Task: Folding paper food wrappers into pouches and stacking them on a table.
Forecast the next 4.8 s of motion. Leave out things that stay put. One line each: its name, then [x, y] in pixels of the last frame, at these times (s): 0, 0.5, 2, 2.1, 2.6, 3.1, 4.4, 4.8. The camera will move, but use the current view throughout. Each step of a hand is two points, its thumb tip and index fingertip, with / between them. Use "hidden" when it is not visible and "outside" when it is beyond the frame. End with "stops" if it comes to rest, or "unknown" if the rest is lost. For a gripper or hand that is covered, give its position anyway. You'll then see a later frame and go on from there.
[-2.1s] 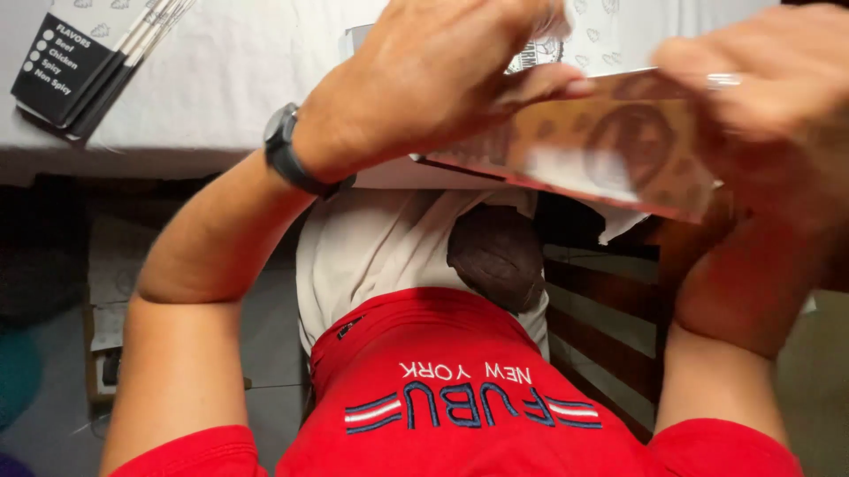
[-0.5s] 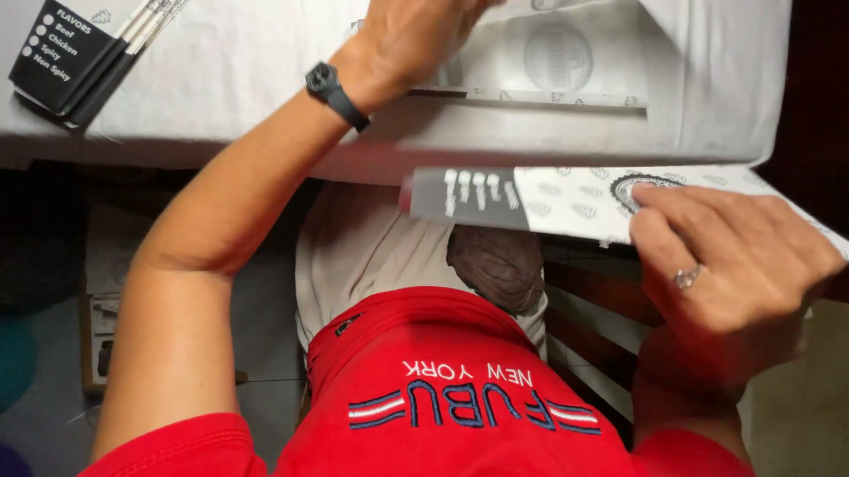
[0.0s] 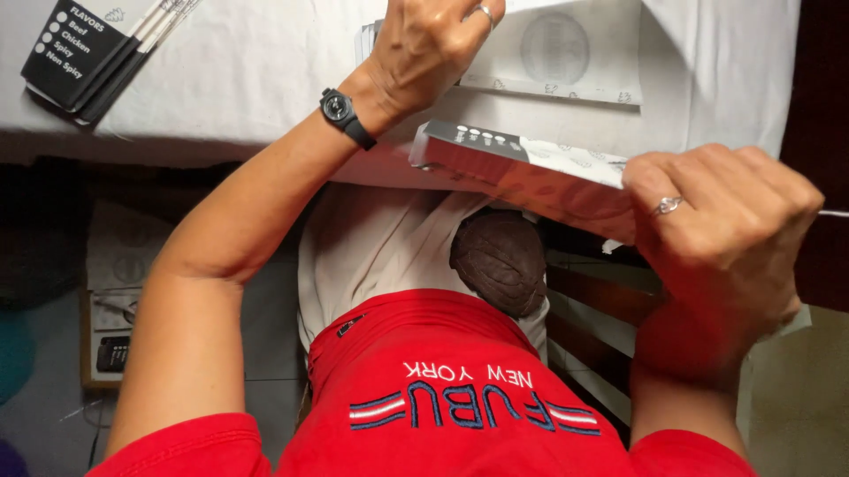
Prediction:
bunch of unfolded shawarma wrappers: [584, 183] [733, 93] [717, 97] stops
printed shawarma paper wrapper: [515, 50] [518, 48] [492, 45] [489, 46] [497, 51] [493, 48] [496, 52] [505, 58]
left hand: outside/[483, 11] [479, 76]/[469, 44] [450, 79]/[440, 74] [438, 77]/[432, 67] [432, 73]/[429, 72] [434, 73]/[428, 76] [446, 65]/[421, 25] [424, 64]/[378, 2]
right hand: [707, 167]/[655, 191] [719, 89]/[751, 93] [511, 66]/[505, 2] [511, 65]/[505, 3] [544, 85]/[541, 81] [505, 75]/[513, 76] [533, 80]/outside [550, 75]/[583, 2]

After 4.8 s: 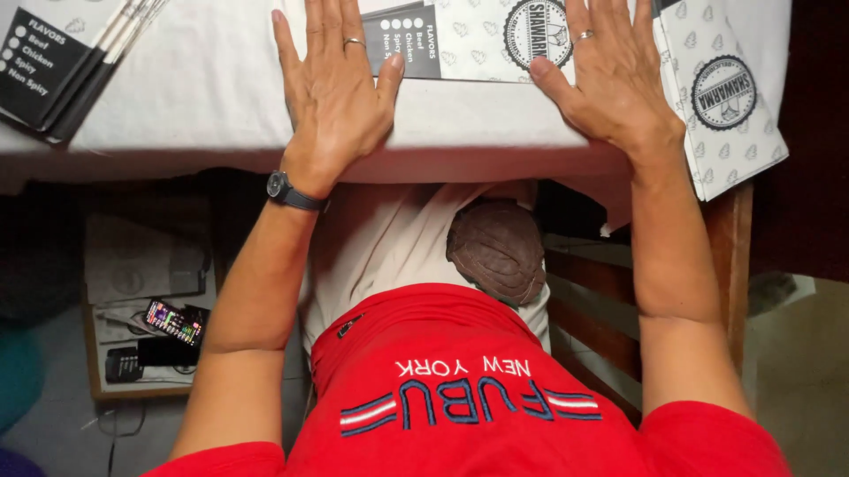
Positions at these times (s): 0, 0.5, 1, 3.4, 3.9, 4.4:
bunch of unfolded shawarma wrappers: [714, 77] [700, 52] hidden [567, 175] [539, 127] [534, 133]
printed shawarma paper wrapper: [484, 40] [477, 34] [531, 26] hidden hidden hidden
left hand: [399, 52]/outside [366, 50]/[365, 15] [523, 14]/outside [489, 33]/[462, 21] [509, 102]/[496, 84] [526, 115]/[493, 98]
right hand: [533, 55]/outside [711, 73]/[718, 62] unknown

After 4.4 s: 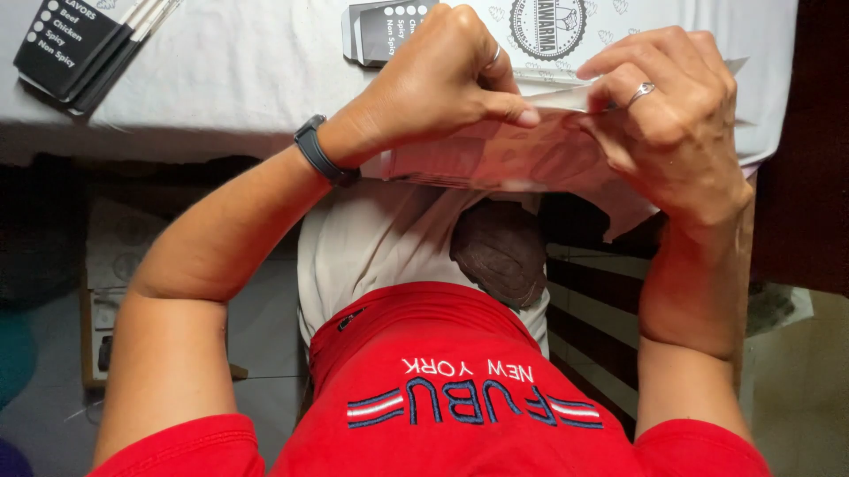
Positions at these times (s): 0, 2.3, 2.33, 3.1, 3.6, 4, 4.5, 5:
bunch of unfolded shawarma wrappers: [550, 139] [557, 190] [556, 190] [650, 113] [708, 65] stops
printed shawarma paper wrapper: [504, 29] [499, 34] [501, 34] [488, 33] [496, 31] [493, 35] [478, 34] [483, 37]
left hand: [541, 123]/[509, 106] outside/[448, 24] [489, 18]/[449, 32] [484, 69]/[461, 67] [454, 59]/[442, 44] [447, 59]/[439, 63] [447, 61]/[439, 64] [472, 44]/outside
right hand: [593, 81]/[603, 100] [604, 191]/[593, 198] [606, 191]/[591, 198] unknown

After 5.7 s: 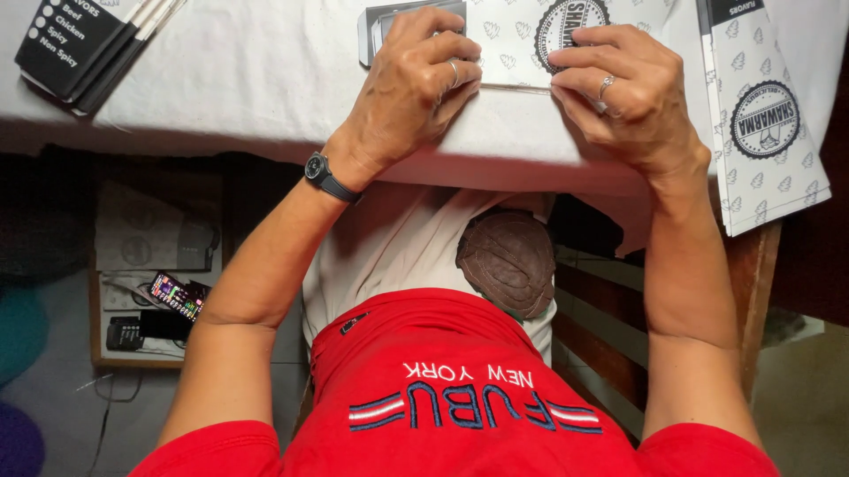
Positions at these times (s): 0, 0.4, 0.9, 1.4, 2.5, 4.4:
bunch of unfolded shawarma wrappers: [759, 99] [759, 99] [759, 99] [759, 99] [759, 99] [753, 229]
printed shawarma paper wrapper: [517, 44] [509, 48] [517, 44] [508, 41] [517, 39] [620, 69]
stack of folded shawarma pouches: [515, 85] hidden hidden hidden [516, 64] [594, 89]
left hand: [483, 74]/[472, 75] [482, 81]/[472, 80] [501, 78]/[478, 76] [467, 48]/outside [432, 68]/[423, 9] [687, 145]/[673, 54]
right hand: [549, 79]/[558, 79] [528, 58]/[528, 49] [542, 83]/outside [544, 81]/outside [605, 100]/outside [787, 320]/outside

